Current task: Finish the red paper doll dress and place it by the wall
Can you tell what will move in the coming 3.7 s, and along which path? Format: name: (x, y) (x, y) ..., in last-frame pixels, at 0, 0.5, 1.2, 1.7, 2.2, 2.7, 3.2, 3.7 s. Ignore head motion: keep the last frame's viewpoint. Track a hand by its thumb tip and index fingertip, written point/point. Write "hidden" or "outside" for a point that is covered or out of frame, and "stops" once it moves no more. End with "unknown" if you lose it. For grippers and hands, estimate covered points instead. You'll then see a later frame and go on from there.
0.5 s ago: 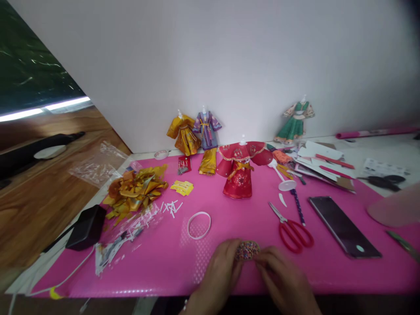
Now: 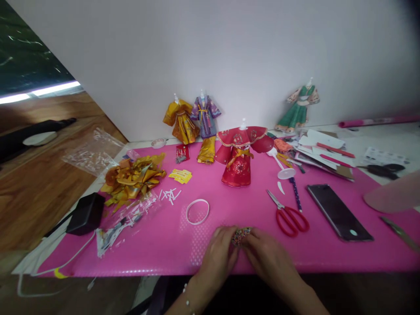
left hand: (236, 247)/(239, 229) (235, 247)/(241, 231) (238, 248)/(244, 231) (240, 251)/(242, 231) (245, 242)/(249, 242) (241, 240)/(242, 243) (239, 242)/(240, 245) (243, 241)/(243, 247)
right hand: (249, 246)/(240, 247) (248, 248)/(238, 246) (244, 243)/(240, 245) (243, 243)/(242, 248) (244, 239)/(246, 244) (245, 236)/(247, 242) (246, 245)/(237, 243) (244, 243)/(242, 248)

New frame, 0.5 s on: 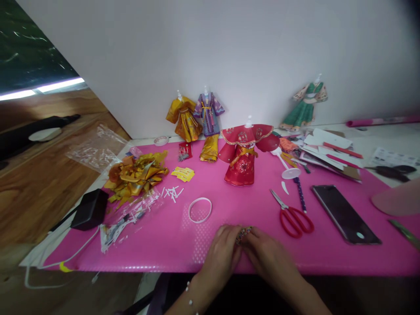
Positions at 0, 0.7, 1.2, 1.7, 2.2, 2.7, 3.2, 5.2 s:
oval sheet of colorful rhinestones: (243, 234) hidden hidden (245, 236) (246, 238) (242, 237) (248, 235) (211, 196)
left hand: (238, 246)/(243, 230) (240, 247)/(247, 231) (242, 251)/(245, 231) (248, 242)/(252, 242) (244, 239)/(244, 242) (242, 241)/(243, 245) (247, 240)/(246, 247) (205, 204)/(208, 194)
right hand: (251, 247)/(241, 245) (247, 242)/(242, 244) (246, 242)/(245, 247) (248, 239)/(249, 244) (248, 236)/(250, 242) (249, 245)/(240, 243) (247, 242)/(245, 247) unknown

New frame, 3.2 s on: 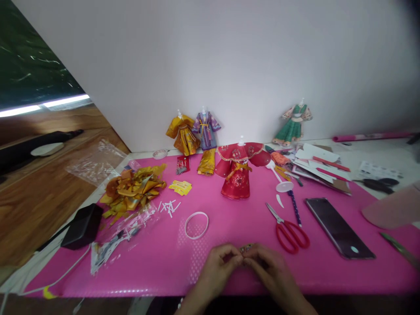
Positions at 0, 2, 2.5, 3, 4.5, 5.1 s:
oval sheet of colorful rhinestones: (245, 251) (209, 211) (189, 175) stops
left hand: (244, 258)/(243, 265) (203, 219)/(205, 208) (190, 174)/(188, 170) (228, 233)/(230, 237) (263, 272)/(259, 279) (265, 275)/(261, 282)

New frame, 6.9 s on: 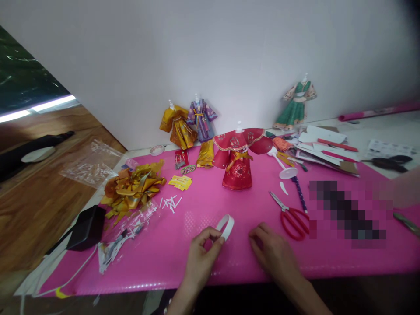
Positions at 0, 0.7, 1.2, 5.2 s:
white tape roll: (224, 230) (239, 243) (243, 265) (225, 269)
red-handled scissors: (289, 214) (289, 214) (289, 214) (281, 275)
left hand: (221, 237)/(221, 244) (239, 258)/(238, 265) (249, 279)/(246, 282) (233, 266)/(236, 253)
right hand: (253, 237)/(251, 240) (255, 248)/(256, 250) (259, 256)/(259, 264) (282, 295)/(270, 274)

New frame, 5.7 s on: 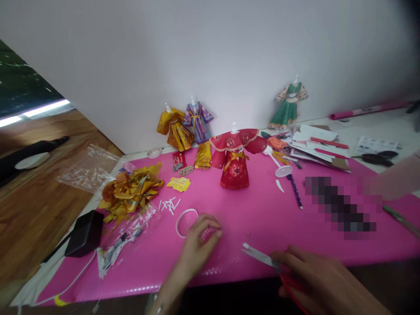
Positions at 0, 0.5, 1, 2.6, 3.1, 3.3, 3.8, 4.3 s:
red paper doll dress: (235, 157) (235, 157) (235, 157) (235, 157) (235, 157) (230, 160) (227, 196) (227, 254)
red-handled scissors: (282, 270) (281, 274) (286, 238) (284, 225) stops
small piece of white tape: (246, 246) (244, 253) (244, 239) hidden hidden hidden (223, 107) (212, 188)
left hand: (218, 229)/(220, 232) (238, 254)/(242, 255) (240, 243)/(243, 244) (239, 241)/(244, 236) unknown
right hand: (290, 282)/(274, 265) (286, 279)/(273, 273) (291, 246)/(286, 238) (253, 225)/(255, 235) (234, 130)/(234, 105) (231, 129)/(227, 112) (222, 133)/(224, 113) (215, 207)/(214, 190)

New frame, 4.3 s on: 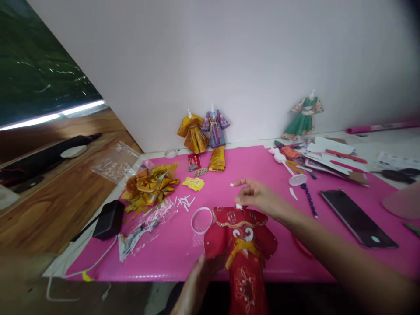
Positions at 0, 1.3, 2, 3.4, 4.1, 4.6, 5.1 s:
red paper doll dress: (243, 249) (244, 263) stops
small piece of white tape: (232, 185) (227, 199) hidden hidden hidden hidden hidden
left hand: (212, 248)/(223, 247) (245, 257)/(245, 247) (244, 252)/(243, 247) (252, 255)/(248, 250) (251, 255)/(248, 247) stops
right hand: (235, 201)/(233, 188) (232, 216)/(229, 201) (255, 247)/(259, 258) (252, 254)/(255, 268) (250, 248)/(262, 260) (249, 251)/(257, 260) (250, 254)/(256, 259)

